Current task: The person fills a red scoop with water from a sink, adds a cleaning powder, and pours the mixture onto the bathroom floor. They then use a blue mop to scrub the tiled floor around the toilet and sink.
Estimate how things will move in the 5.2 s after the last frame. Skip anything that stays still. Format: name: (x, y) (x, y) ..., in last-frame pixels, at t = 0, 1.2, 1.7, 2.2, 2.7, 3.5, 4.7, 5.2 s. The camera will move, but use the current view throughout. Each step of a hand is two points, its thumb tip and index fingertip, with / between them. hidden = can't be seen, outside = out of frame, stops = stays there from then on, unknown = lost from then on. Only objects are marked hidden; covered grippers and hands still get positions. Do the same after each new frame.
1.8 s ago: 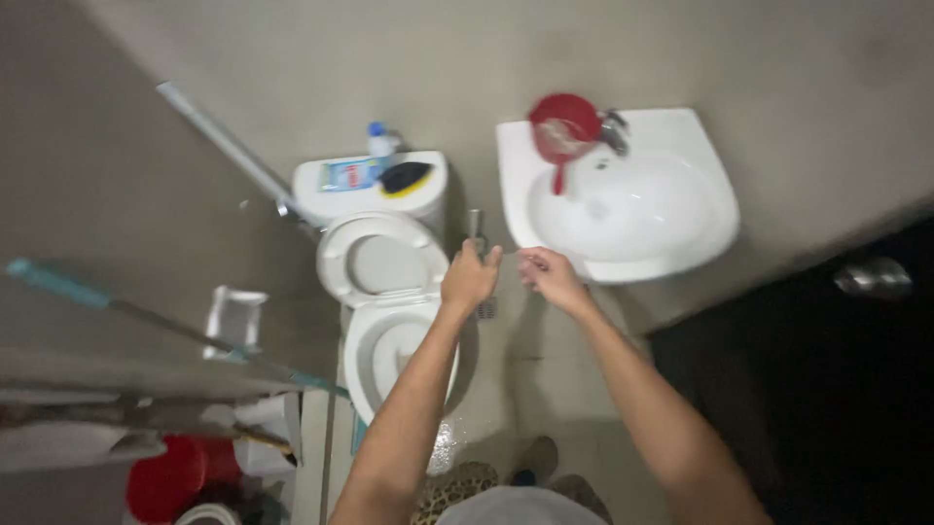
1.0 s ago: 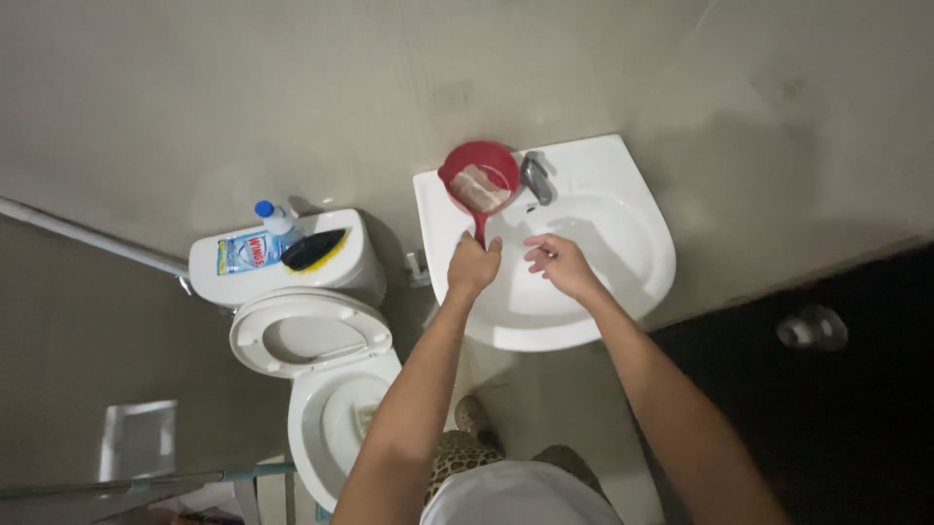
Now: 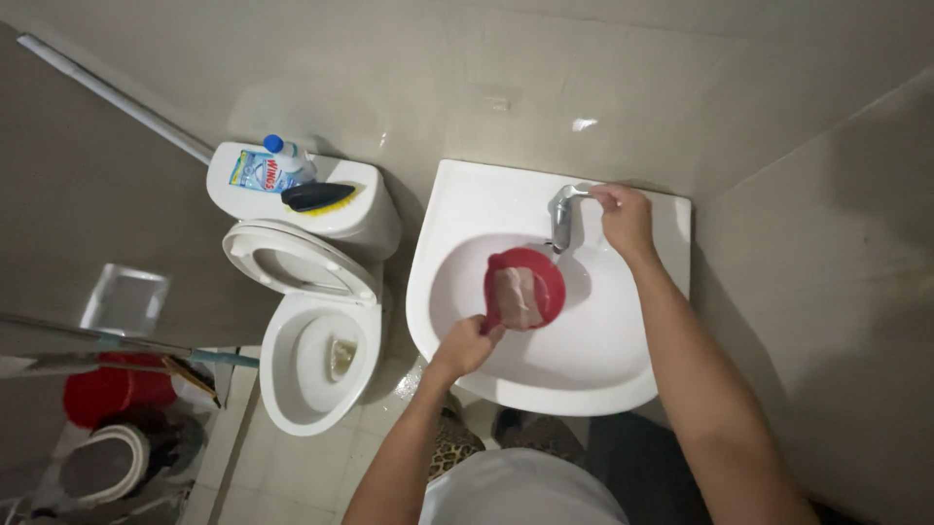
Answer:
red plastic scoop: (524, 290) (530, 317) (492, 326) (504, 342) (483, 335) (482, 328) (477, 345) (481, 349)
small beige cloth: (517, 296) (550, 309) (540, 377) (560, 333) (504, 401) (577, 310) (563, 319) (557, 316)
chrome faucet lever: (579, 191) (571, 241) stops
left hand: (501, 326)/(493, 327) (516, 350)/(506, 344) (477, 363)/(464, 360) (489, 374)/(479, 364) (465, 372)/(454, 363) (466, 368)/(457, 361) (464, 382)/(453, 373) (468, 384)/(454, 379)
right hand: (599, 195)/(594, 187) (544, 313)/(534, 304) (528, 382)/(518, 371) (544, 346)/(538, 331) (504, 436)/(486, 391) (571, 322)/(569, 302) (550, 308)/(548, 302) (558, 321)/(533, 293)

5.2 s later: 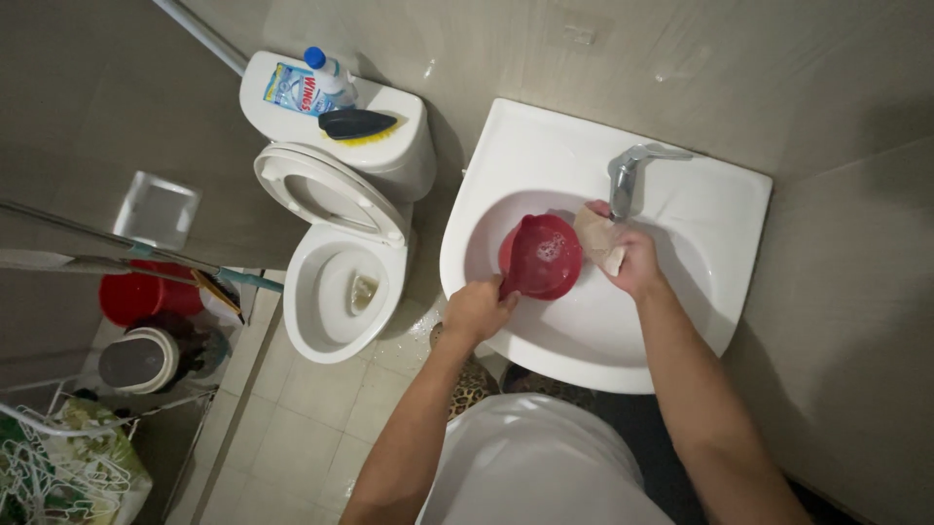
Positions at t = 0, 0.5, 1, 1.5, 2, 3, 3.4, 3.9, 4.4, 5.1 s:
red plastic scoop: (541, 258) (536, 249) (536, 249) (512, 226) (454, 219) (471, 201) (534, 219) (584, 226) (605, 203) (617, 230)
small beige cloth: (598, 238) (595, 226) (600, 238) hidden hidden (598, 195) (598, 196) (625, 234) (587, 246) (645, 210)
left hand: (517, 295)/(500, 289) (509, 293)/(495, 287) (510, 294)/(496, 287) (489, 280)/(472, 270) (438, 274)/(426, 274) (446, 258)/(437, 253) (507, 274)/(492, 265) (564, 279)/(545, 266) (579, 273)/(570, 254) (593, 273)/(576, 271)
right hand: (620, 238)/(593, 205) (586, 249)/(600, 203) (597, 236)/(600, 217) (583, 167)/(570, 129) (507, 149)/(507, 125) (583, 191)/(591, 184) (594, 177)/(588, 184) (615, 222)/(613, 226) (597, 209)/(587, 207) (640, 199)/(632, 199)

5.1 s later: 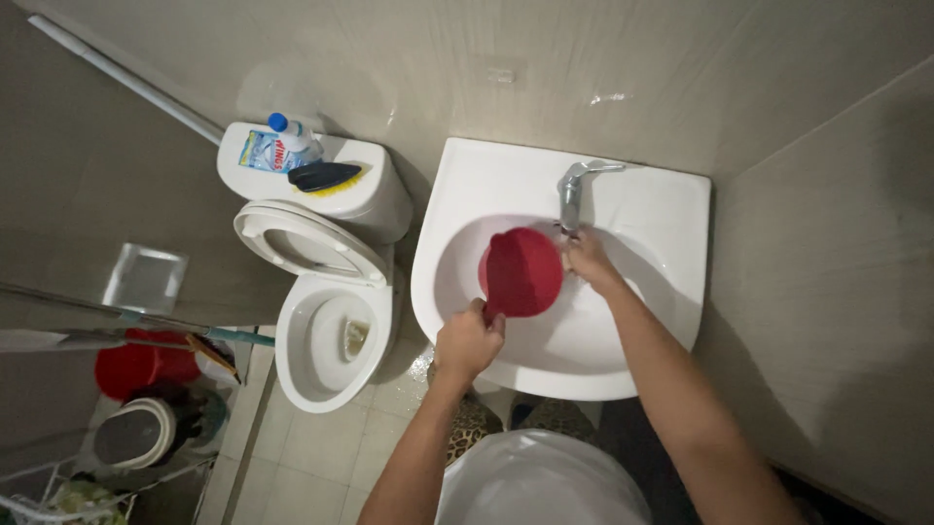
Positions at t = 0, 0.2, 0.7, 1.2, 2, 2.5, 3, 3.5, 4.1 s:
red plastic scoop: (521, 273) (559, 273) (577, 269) (595, 268) (619, 284) (578, 273) (563, 274) (556, 274) (546, 268)
small beige cloth: (569, 252) (594, 235) (582, 233) (642, 234) (659, 261) (622, 261) (602, 268) (590, 262) (579, 245)
left hand: (500, 315)/(488, 315) (526, 290)/(516, 311) (537, 274)/(538, 269) (553, 261)/(551, 264) (599, 262)/(587, 281) (551, 294)/(524, 278) (534, 283)/(516, 278) (528, 282)/(509, 285) (521, 286)/(499, 291)
right hand: (563, 242)/(557, 242) (584, 242)/(585, 226) (571, 240)/(573, 227) (643, 249)/(635, 229) (652, 271)/(673, 251) (619, 269)/(616, 260) (594, 278)/(595, 270) (579, 272)/(582, 260) (582, 241)/(579, 231)

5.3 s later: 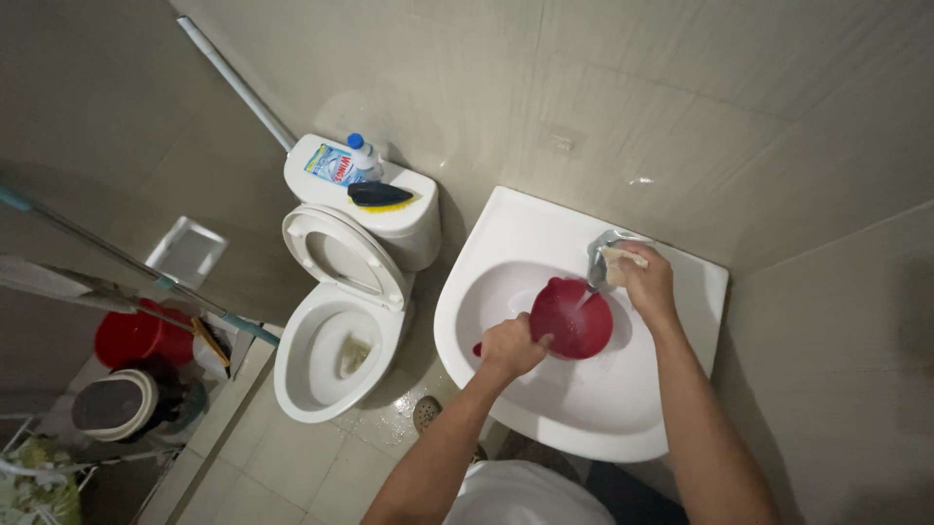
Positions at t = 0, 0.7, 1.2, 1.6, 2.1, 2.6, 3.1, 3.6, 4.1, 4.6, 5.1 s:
red plastic scoop: (571, 319) (567, 304) (567, 308) (568, 303) (539, 310) (464, 303) (367, 233) (355, 245) (352, 287) (336, 295) (345, 311)
small beige cloth: (619, 262) (613, 261) (627, 250) (620, 254) (578, 263) (468, 303) (450, 12) hidden hidden hidden (564, 121)
chrome faucet lever: (625, 236) (625, 236) (625, 236) (613, 232) (576, 249) (546, 327) stops
left hand: (550, 340)/(525, 332) (546, 327)/(523, 312) (546, 329)/(525, 312) (547, 323)/(525, 301) (525, 336)/(497, 310) (455, 340)/(425, 309) (350, 273)/(318, 241) (339, 283)/(308, 250) (339, 322)/(316, 293) (325, 332)/(299, 308) (333, 347)/(307, 322)
right hand: (624, 259)/(622, 247) (622, 255)/(618, 252) (624, 249)/(622, 243) (623, 250)/(621, 244) (576, 267)/(576, 256) (476, 309)/(461, 292) (459, 23)/outside (413, 14)/outside (457, 57)/(419, 41) (405, 103)/(359, 81) (530, 157)/(505, 138)

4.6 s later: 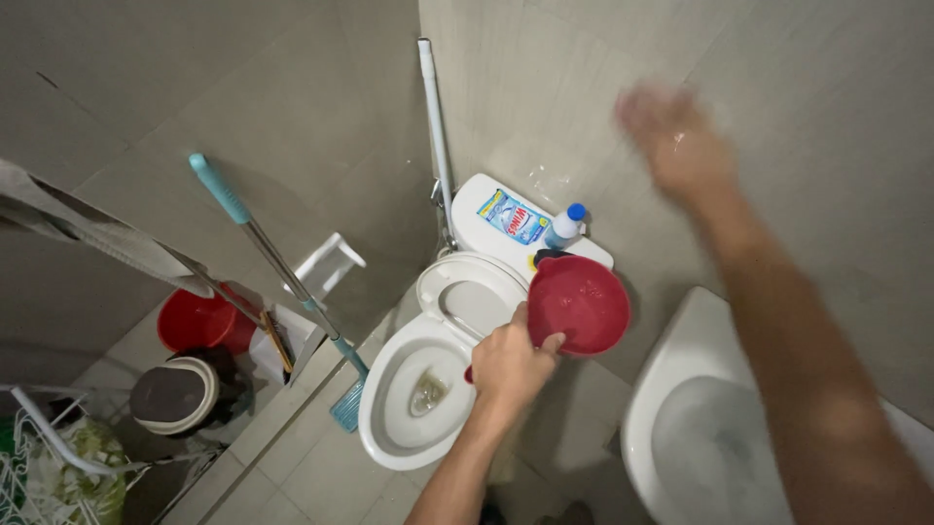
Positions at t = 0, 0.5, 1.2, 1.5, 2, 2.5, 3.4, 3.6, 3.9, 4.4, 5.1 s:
red plastic scoop: (576, 306) (567, 322) (615, 342) (669, 329) (730, 339) (742, 346) (719, 349) (707, 346) (711, 357) (737, 357) (747, 347)
small beige cloth: hidden (801, 194) (775, 231) (828, 279) (784, 377) (750, 369) (825, 347) (810, 361) (824, 361) (847, 361) (880, 360)
white bottle with blue cap: (565, 227) (565, 227) (565, 227) (565, 227) (565, 227) (565, 227) (565, 227) (565, 227) (565, 227) (565, 227) (602, 238)
left hand: (562, 340)/(525, 309) (549, 356)/(514, 324) (587, 378)/(544, 342) (631, 368)/(590, 319) (688, 375)/(661, 322) (701, 382)/(668, 341) (687, 385)/(649, 345) (675, 387)/(639, 348) (679, 396)/(646, 352) (699, 372)/(664, 350) (598, 303)/(582, 278)
right hand: (667, 143)/(629, 114) (739, 220)/(718, 197) (720, 265)/(695, 247) (734, 273)/(708, 249) (706, 344)/(687, 334) (701, 348)/(702, 337) (761, 318)/(763, 298) (739, 329)/(739, 315) (717, 291)/(707, 276) (601, 241)/(592, 220) (627, 237)/(613, 221)

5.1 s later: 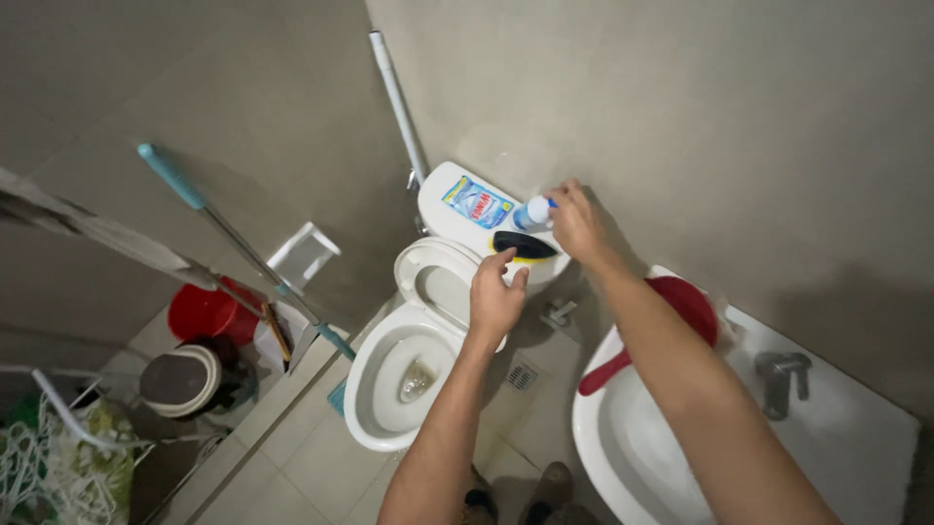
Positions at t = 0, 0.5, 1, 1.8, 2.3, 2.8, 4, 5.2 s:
white bottle with blue cap: (534, 214) (721, 228) (901, 311) (826, 386) stops
blue Wings detergent sachet: (477, 203) (477, 203) (477, 203) (477, 203) (477, 203) (455, 211) (772, 301) (791, 323)
left hand: (525, 270)/(512, 248) (669, 256)/(663, 221) (829, 342)/(836, 297) (631, 286)/(631, 256) (453, 252)/(449, 240) (440, 265)/(442, 255) (723, 322)/(732, 300) (640, 326)/(641, 306)
right hand: (557, 214)/(544, 199) (728, 215)/(735, 192) (896, 292)/(916, 280) (641, 248)/(639, 233) (481, 225)/(478, 218) (479, 224)/(485, 217) (787, 287)/(778, 274) (691, 304)/(681, 291)

